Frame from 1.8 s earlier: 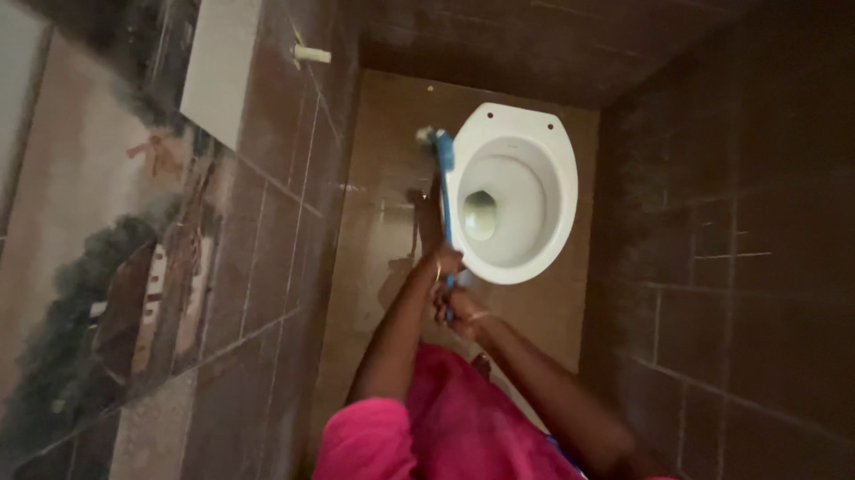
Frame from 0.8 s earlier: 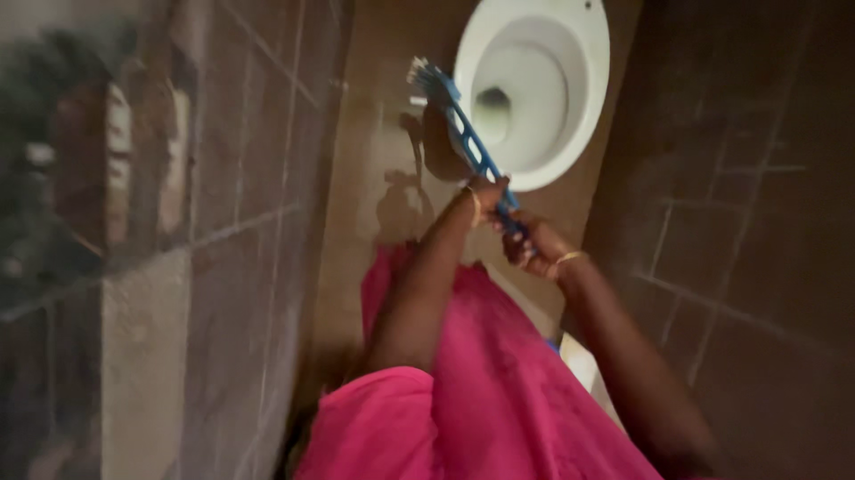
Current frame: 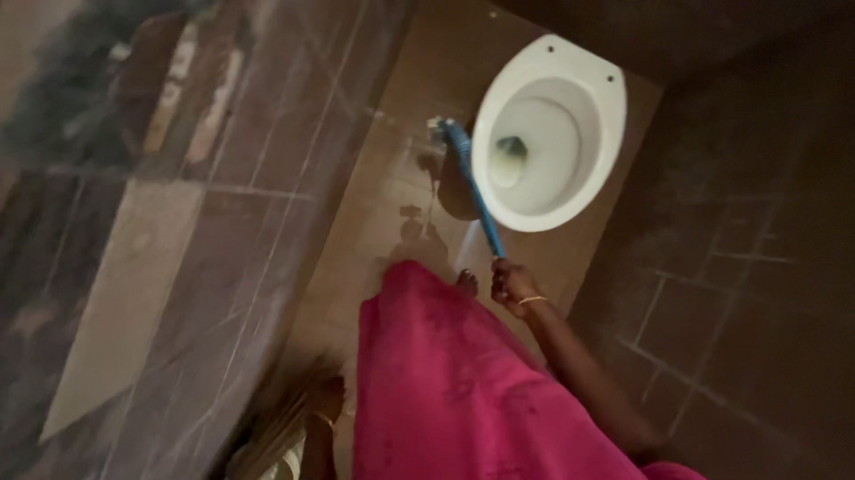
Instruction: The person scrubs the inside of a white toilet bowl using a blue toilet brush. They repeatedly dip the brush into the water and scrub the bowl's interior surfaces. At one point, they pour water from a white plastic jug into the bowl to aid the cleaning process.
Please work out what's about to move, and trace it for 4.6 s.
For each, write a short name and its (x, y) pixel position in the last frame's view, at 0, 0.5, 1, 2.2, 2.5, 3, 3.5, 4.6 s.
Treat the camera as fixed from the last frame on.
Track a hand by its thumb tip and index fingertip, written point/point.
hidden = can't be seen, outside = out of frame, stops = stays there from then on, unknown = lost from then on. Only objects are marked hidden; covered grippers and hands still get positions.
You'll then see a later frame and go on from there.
blue toilet brush: (476, 193) (492, 225) (496, 186) (588, 150) (587, 142) (630, 155) (602, 151) (550, 184)
left hand: (342, 373)/(332, 361) (349, 351)/(343, 338) (364, 317)/(359, 305) (375, 300)/(374, 286) (375, 302)/(373, 286) (379, 301)/(376, 286) (383, 305)/(378, 291) (386, 273)/(391, 258)
right hand: (498, 260)/(499, 267) (522, 278)/(525, 289) (518, 220)/(514, 232) (567, 211)/(555, 217) (557, 200)/(566, 214) (580, 206)/(592, 219) (557, 193)/(568, 209) (545, 261)/(560, 263)

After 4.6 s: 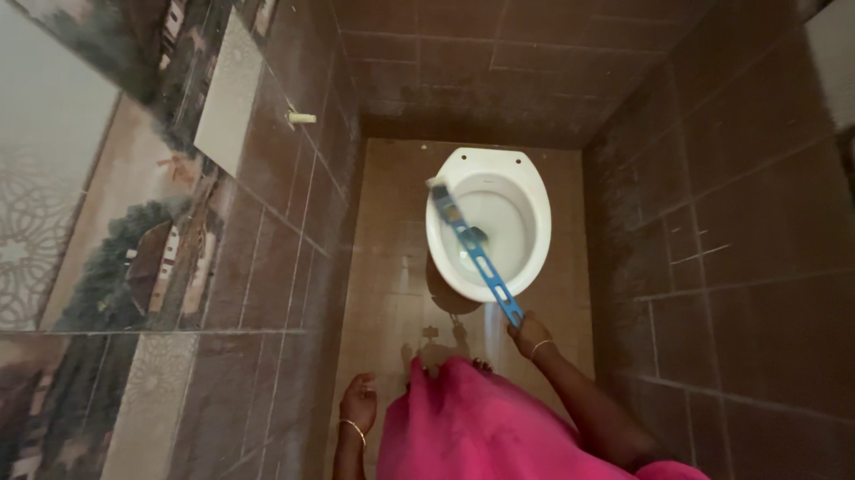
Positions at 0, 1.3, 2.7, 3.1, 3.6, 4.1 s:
blue toilet brush: (480, 257) (470, 290) (566, 341) (573, 342) (564, 284) (573, 284)
left hand: (372, 388)/(373, 372) (493, 320)/(501, 343) (504, 366)/(505, 369) (502, 346)/(504, 348) (483, 335)/(488, 336) (470, 331)/(472, 335)
right hand: (504, 321)/(520, 318) (483, 329)/(484, 347) (598, 402)/(605, 400) (615, 424)/(624, 424) (598, 346)/(608, 347) (589, 354)/(602, 359)

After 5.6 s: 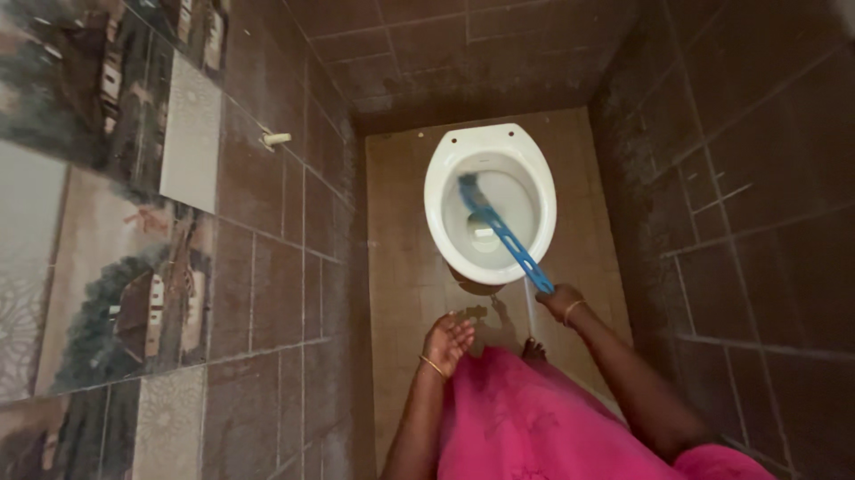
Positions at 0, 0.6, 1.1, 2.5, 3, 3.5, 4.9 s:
blue toilet brush: (508, 237) (499, 250) (492, 224) (537, 256) (535, 254) (499, 222) (522, 201)
left hand: (453, 313)/(459, 315) (449, 321)/(455, 318) (431, 326)/(438, 323) (442, 325)/(447, 323) (431, 334)/(437, 333) (436, 327)/(441, 325) (437, 329)/(437, 321)
right hand: (535, 295)/(548, 305) (523, 273)/(532, 289) (506, 239)/(512, 256) (563, 258)/(589, 262) (560, 259)/(582, 258) (521, 236)/(529, 261) (540, 206)/(545, 229)

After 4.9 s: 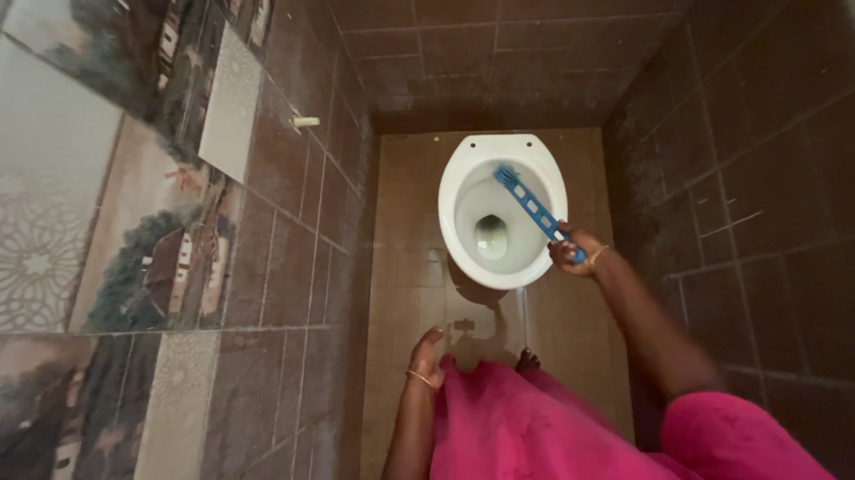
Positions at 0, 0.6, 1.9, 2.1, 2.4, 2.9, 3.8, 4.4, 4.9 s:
blue toilet brush: (537, 212) (527, 260) (530, 224) (519, 222) (495, 226) (546, 250) (504, 241) (499, 250) (539, 222)
left hand: (440, 329)/(440, 322) (442, 331)/(446, 326) (438, 331)/(440, 327) (431, 336)/(435, 331) (421, 345)/(421, 343) (435, 338)/(438, 330) (428, 344)/(430, 334) (419, 353)/(390, 356) (419, 348)/(390, 353)
right hand: (554, 219)/(557, 241) (549, 263)/(577, 277) (545, 233)/(544, 255) (525, 226)/(526, 244) (498, 239)/(509, 261) (552, 249)/(582, 260) (519, 247)/(528, 271) (511, 260)/(536, 280) (558, 239)/(577, 242)

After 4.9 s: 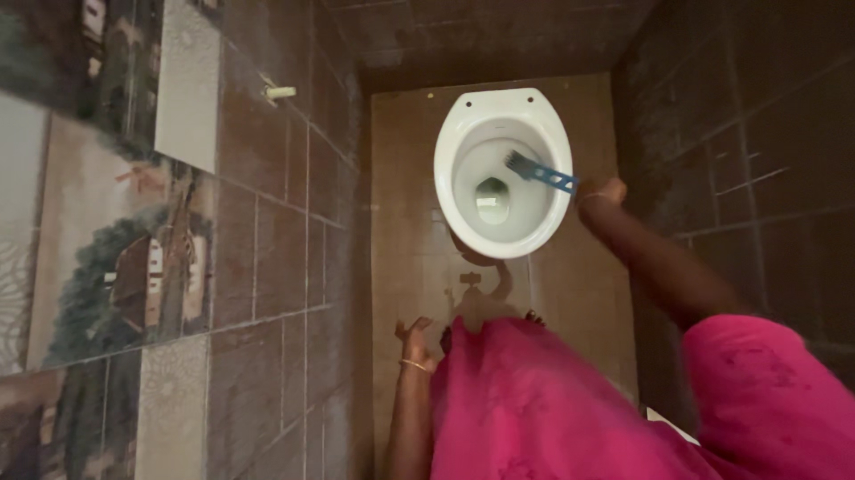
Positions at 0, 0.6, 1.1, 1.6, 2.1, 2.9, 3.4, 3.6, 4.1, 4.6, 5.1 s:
blue toilet brush: (552, 177) (571, 235) (583, 290) (572, 299) (597, 308) (602, 269) (589, 255) (572, 240) (567, 219) (568, 209) (528, 177)
left hand: (430, 319)/(401, 323) (453, 297)/(418, 292) (487, 303)/(462, 288) (518, 310)/(515, 299) (531, 311)/(516, 307) (604, 320)/(599, 329) (614, 299)/(603, 305) (589, 270)/(577, 276) (574, 244)/(571, 250) (577, 233)/(574, 240) (530, 191)/(522, 192)
right hand: (572, 195)/(593, 197) (601, 262)/(614, 263) (609, 357)/(622, 367) (607, 371)/(624, 380) (644, 386)/(663, 384) (620, 345)/(637, 353) (639, 328)/(636, 335) (661, 338)/(659, 348) (657, 369)/(658, 367) (665, 371)/(666, 371) (686, 398)/(690, 399)

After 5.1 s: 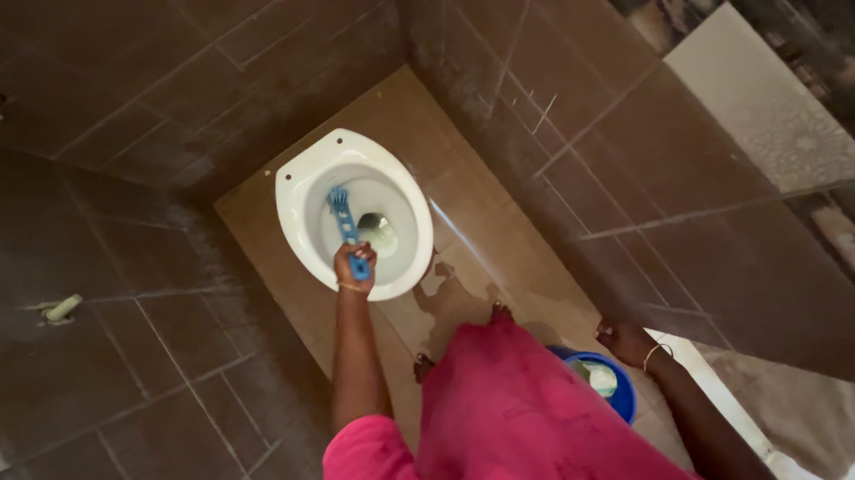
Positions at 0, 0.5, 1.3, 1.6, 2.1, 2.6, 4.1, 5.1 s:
blue toilet brush: (349, 232) (336, 260) (374, 296) (404, 284) (398, 296) (401, 311) (303, 366) (465, 267)
left hand: (358, 242)/(353, 247) (336, 275)/(339, 275) (383, 308)/(385, 313) (410, 295)/(412, 301) (411, 315)/(411, 321) (431, 320)/(427, 326) (262, 443)/(268, 424) (324, 388)/(327, 382)
right hand: (591, 333)/(597, 330) (574, 336)/(578, 332) (569, 341)/(573, 335) (563, 344)/(567, 338) (552, 337)/(554, 328) (435, 319)/(438, 324) (370, 363)/(351, 355) (537, 314)/(520, 290)

